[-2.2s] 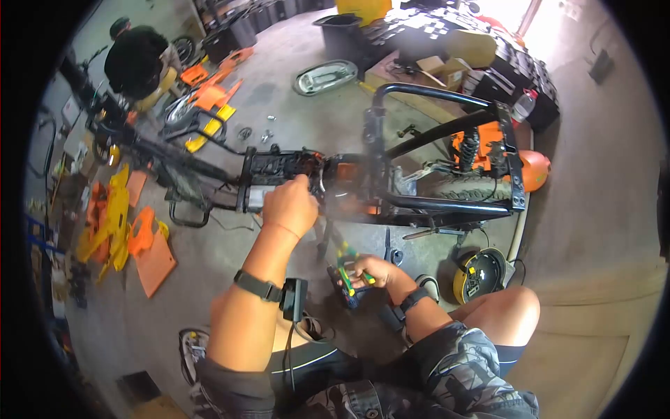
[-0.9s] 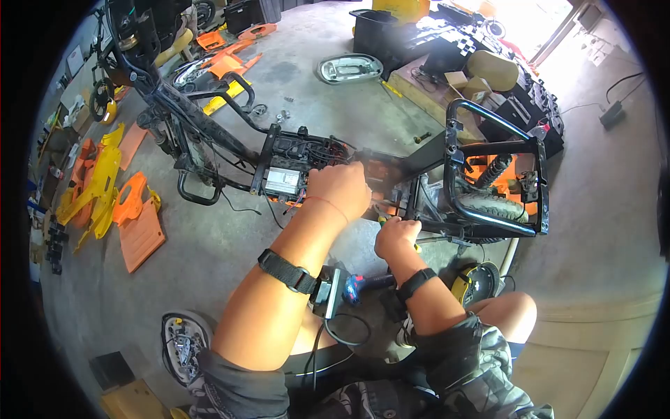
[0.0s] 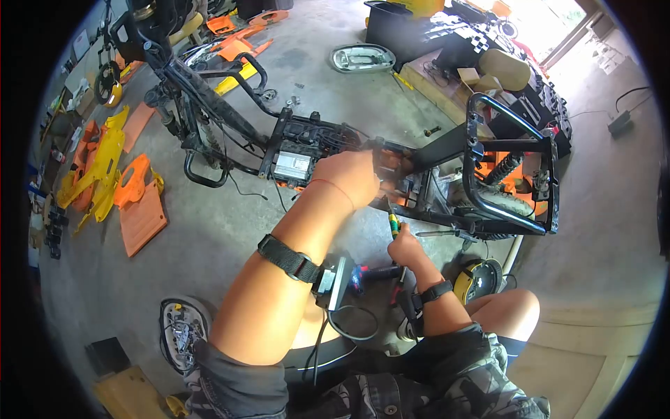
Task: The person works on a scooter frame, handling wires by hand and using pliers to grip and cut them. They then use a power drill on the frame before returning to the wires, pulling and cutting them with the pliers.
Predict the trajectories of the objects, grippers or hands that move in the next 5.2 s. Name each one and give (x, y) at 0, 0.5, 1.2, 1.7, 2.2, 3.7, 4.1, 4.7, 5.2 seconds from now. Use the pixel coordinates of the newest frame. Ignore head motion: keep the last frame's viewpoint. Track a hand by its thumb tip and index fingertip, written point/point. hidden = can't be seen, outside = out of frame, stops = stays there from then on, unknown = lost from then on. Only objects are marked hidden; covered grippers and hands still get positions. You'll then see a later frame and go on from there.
green and yellow pliers: (394, 222) (397, 228) (399, 223) (394, 216) (398, 219) (393, 209) (391, 212) (391, 213) (412, 217)
left hand: (373, 175)/(362, 172) (377, 181)/(367, 175) (382, 181)/(372, 176) (390, 191)/(379, 180) (385, 191)/(377, 181) (390, 192)/(381, 182) (385, 190)/(377, 178) (391, 190)/(383, 180) (390, 189)/(379, 183)
right hand: (396, 244)/(404, 229) (392, 245)/(388, 232) (398, 243)/(410, 224) (398, 235)/(406, 214) (402, 236)/(407, 216) (397, 233)/(394, 223) (389, 230)/(399, 216) (389, 229)/(396, 223) (412, 233)/(411, 231)

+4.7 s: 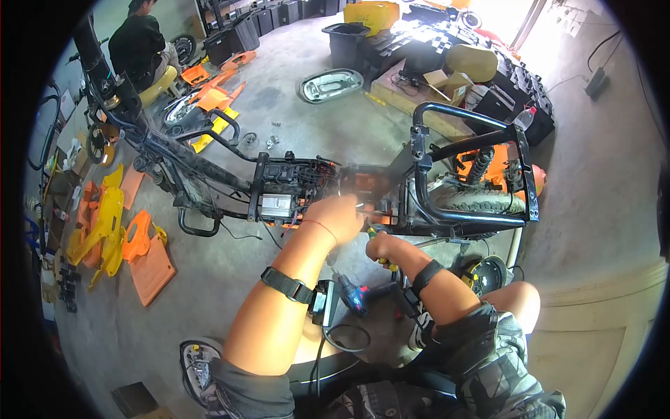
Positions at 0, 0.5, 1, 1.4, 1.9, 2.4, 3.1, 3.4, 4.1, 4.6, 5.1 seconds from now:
green and yellow pliers: (373, 234) (393, 234) (376, 229) (379, 225) (372, 228) (371, 227) (374, 231) (380, 240) (371, 253) (374, 253) (354, 276)
left hand: (358, 216)/(351, 207) (356, 215)/(348, 211) (351, 215)/(344, 210) (347, 217)/(340, 211) (344, 218)/(338, 211) (348, 218)/(342, 213) (345, 227)/(341, 213) (346, 229)/(342, 217) (342, 236)/(340, 222) stops
right hand: (373, 249)/(381, 242) (394, 250)/(394, 248) (379, 245)/(383, 249) (389, 245)/(389, 239) (381, 246)/(382, 247) (377, 241)/(379, 235) (376, 249)/(380, 243) (375, 253)/(370, 246) (368, 272)/(359, 264) (371, 273)/(362, 264) (360, 295)/(353, 292)

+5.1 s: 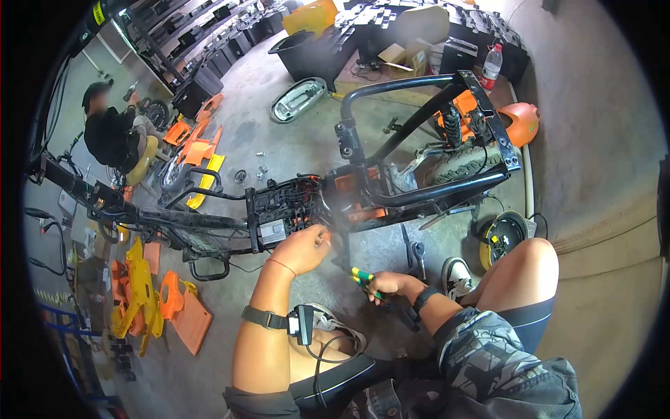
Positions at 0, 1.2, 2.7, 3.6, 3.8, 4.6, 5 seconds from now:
green and yellow pliers: (360, 277) (378, 244) (380, 231) (349, 256) (359, 262) (363, 254) (359, 252)
right hand: (371, 293)/(365, 292) (396, 249)/(396, 246) (396, 239)/(399, 236) (342, 271)/(340, 266) (349, 275)/(348, 271) (350, 260)/(350, 259) (345, 259)/(343, 257)

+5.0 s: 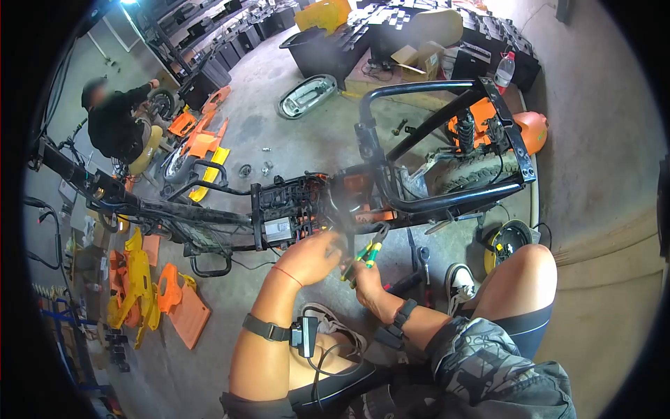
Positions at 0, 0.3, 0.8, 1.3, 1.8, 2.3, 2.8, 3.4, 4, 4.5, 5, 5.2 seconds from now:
green and yellow pliers: (366, 255) (359, 249) (351, 245) (358, 249) (360, 251) (369, 260) (366, 254) (360, 245) (365, 245) (366, 244) (364, 240) (366, 238)
left hand: (337, 254)/(338, 238) (338, 255)/(339, 238) (340, 252)/(340, 237) (341, 253)/(341, 238) (341, 252)/(341, 237) (349, 247)/(347, 234) stops
right hand: (352, 261)/(350, 259) (349, 258)/(347, 256) (338, 260)/(339, 260) (351, 258)/(350, 255) (349, 265)/(350, 263) (364, 275)/(361, 273) (365, 272)/(357, 263) (358, 249)/(351, 248) (364, 259)/(350, 252) (363, 256)/(354, 255) (360, 246)/(352, 244) (365, 242)/(355, 239)

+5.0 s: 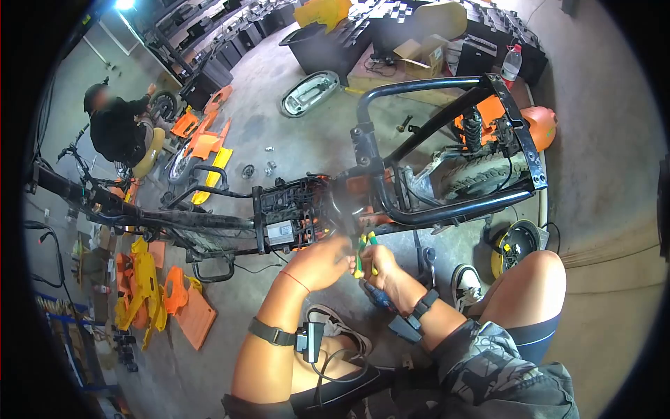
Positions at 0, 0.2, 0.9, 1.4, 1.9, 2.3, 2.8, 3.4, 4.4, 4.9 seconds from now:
left hand: (345, 261)/(344, 242) (348, 260)/(347, 240) (353, 259)/(351, 242) (352, 261)/(351, 243) (354, 264)/(351, 245) (370, 263)/(347, 241) (365, 269)/(344, 239) (364, 252)/(359, 257) (350, 252)/(345, 240) (352, 255)/(345, 245)
right hand: (363, 252)/(355, 248) (367, 248)/(357, 244) (364, 251)/(354, 246) (364, 254)/(356, 257) (360, 253)/(356, 258) (376, 233)/(351, 234) (371, 232)/(348, 239) (459, 285)/(452, 267) (460, 263)/(454, 245) (459, 261)/(453, 244)

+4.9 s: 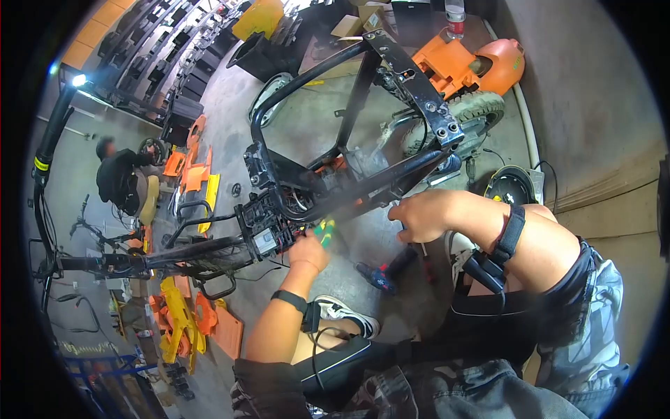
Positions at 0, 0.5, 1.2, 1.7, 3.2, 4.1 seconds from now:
left hand: (321, 247)/(315, 239) (320, 240)/(314, 237) (313, 236)/(306, 229) (317, 235)/(308, 231) (321, 244)/(320, 237) (328, 243)/(317, 239)
right hand: (402, 238)/(399, 220) (401, 236)/(398, 218) (406, 232)/(401, 216) (412, 230)/(407, 212) (410, 226)/(404, 205) (413, 226)/(403, 205)

